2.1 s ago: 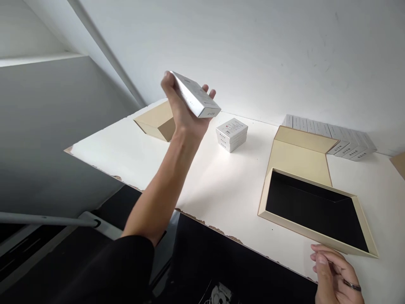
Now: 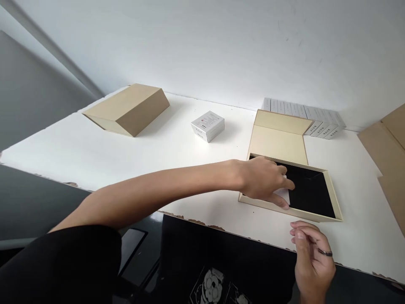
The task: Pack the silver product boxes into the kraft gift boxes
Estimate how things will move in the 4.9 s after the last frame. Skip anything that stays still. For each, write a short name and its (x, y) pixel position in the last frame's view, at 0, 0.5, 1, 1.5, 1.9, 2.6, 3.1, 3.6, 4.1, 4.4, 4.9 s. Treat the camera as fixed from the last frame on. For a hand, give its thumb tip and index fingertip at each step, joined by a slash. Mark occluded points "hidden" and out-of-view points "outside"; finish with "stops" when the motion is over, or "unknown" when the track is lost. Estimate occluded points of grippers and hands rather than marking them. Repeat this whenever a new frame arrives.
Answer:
silver product box: (281, 193) (266, 188) (266, 188) (266, 188) (266, 188) (266, 188) (266, 188) (277, 189) (277, 192) stops
silver product box: (208, 122) (208, 122) (205, 119) (314, 168) (307, 201) (305, 195) hidden hidden hidden hidden hidden
silver product box: (208, 133) (208, 133) (208, 133) (208, 133) (208, 133) (215, 106) (324, 197) (311, 194) (301, 196) stops
left hand: (288, 211)/(291, 191) (249, 138)/(246, 128) (208, 125)/(186, 110) (331, 194)/(339, 152) (330, 192)/(322, 172) (225, 106)/(209, 90) (341, 227)/(326, 199) (267, 211)/(284, 185) (265, 213)/(282, 189) (260, 209)/(279, 191) (261, 210)/(282, 189)
right hand: (297, 233)/(296, 232) (297, 233)/(296, 233) (296, 233)/(295, 232) (296, 232)/(294, 232) (297, 233)/(295, 232) (293, 231)/(293, 229) (294, 231)/(291, 231) (304, 229)/(302, 208) (295, 216)/(291, 197) (294, 216)/(290, 200) (296, 214)/(291, 201)

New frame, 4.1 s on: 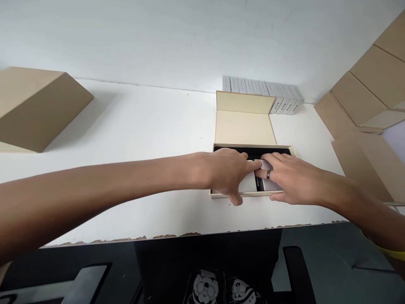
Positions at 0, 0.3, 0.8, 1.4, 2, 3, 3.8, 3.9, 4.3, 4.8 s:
silver product box: (247, 181) (245, 181) (245, 182) (229, 180) stops
silver product box: (272, 177) (270, 179) (270, 179) (271, 178) (267, 186) stops
kraft gift box: (254, 167) (254, 167) (254, 167) (254, 167) (254, 167) (259, 162) (261, 161) (261, 161) (261, 161) (262, 165)
left hand: (239, 205)/(253, 175) (233, 202)/(251, 177) (234, 203)/(254, 175) (236, 205)/(257, 177) (220, 253)/(219, 238) (202, 267)/(202, 261) (206, 269)/(207, 262) (207, 270)/(207, 262) (207, 270)/(208, 263) (207, 272)/(208, 267)
right hand: (270, 196)/(263, 180) (269, 196)/(263, 183) (269, 195)/(264, 183) (269, 197)/(267, 186) (267, 114)/(268, 101) (264, 105)/(269, 98) (264, 108)/(269, 97) (263, 108)/(269, 96) (264, 110)/(268, 99) (268, 112)/(271, 102)

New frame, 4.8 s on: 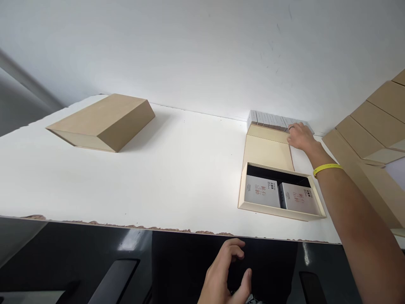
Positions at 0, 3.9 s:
kraft gift box: (280, 183) (91, 101)
left hand: (240, 268)/(243, 261) (109, 137)/(31, 101)

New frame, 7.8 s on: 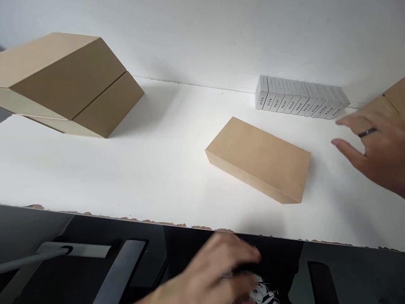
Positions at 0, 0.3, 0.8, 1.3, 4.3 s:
kraft gift box: (259, 158) (260, 157) (263, 174) (275, 186) (275, 186)
left hand: (235, 257)/(245, 240) (220, 184)/(214, 162) (226, 206)/(214, 203) (219, 198)/(209, 178) (203, 167)/(190, 127)
right hand: (335, 141)/(325, 127) (304, 200)/(301, 181) (301, 210)/(317, 198) (331, 221)/(334, 218) unknown

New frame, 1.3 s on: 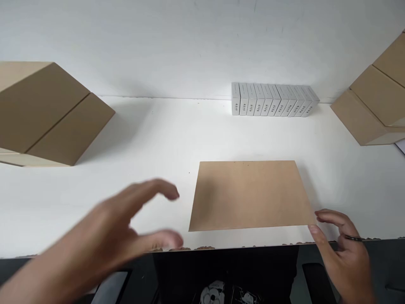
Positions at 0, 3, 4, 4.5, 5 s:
pair of silver product boxes: hidden (161, 140) (144, 202) (116, 209) (131, 193)
silver product box: hidden (172, 157) (157, 226) (144, 232) (149, 230)
silver product box: hidden (180, 170) (165, 246) (150, 257) (157, 263)
left hand: (188, 220)/(179, 199) (179, 185)/(154, 147) (178, 258)/(122, 220) outside/(118, 214) (130, 220)/(122, 195)

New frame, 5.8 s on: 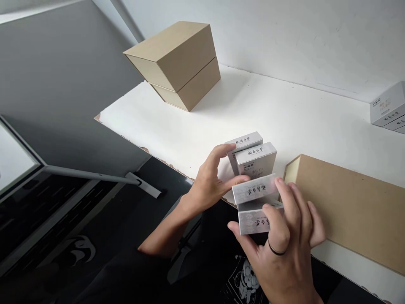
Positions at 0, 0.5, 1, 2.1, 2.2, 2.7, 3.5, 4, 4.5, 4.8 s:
pair of silver product boxes: (252, 152) (241, 149) (244, 152) (239, 154) (239, 154) (239, 150) (244, 144) (255, 143) (260, 146) (260, 144)
silver product box: (256, 190) (256, 195) (256, 180) (258, 183) (260, 182) (264, 174) (259, 174) (272, 159) (284, 160) (282, 157)
silver product box: (258, 221) (259, 218) (255, 200) (260, 209) (260, 208) (259, 210) (247, 223) (235, 204) (242, 214) (241, 213)
left hand: (247, 181)/(235, 146) (237, 171)/(224, 142) (238, 172)/(229, 143) (243, 203)/(241, 151) (244, 200)/(240, 150) (245, 179)/(237, 145) (244, 165)/(240, 144) (247, 174)/(253, 146) (270, 182)/(256, 141) (278, 179)/(255, 136)
right hand: (241, 214)/(261, 214) (249, 208)/(262, 212) (237, 186)/(259, 194) (242, 200)/(264, 184) (241, 201)/(265, 185) (240, 203)/(263, 191) (232, 215)/(246, 209) (224, 202)/(231, 189) (227, 208)/(243, 194) (227, 206)/(241, 192)

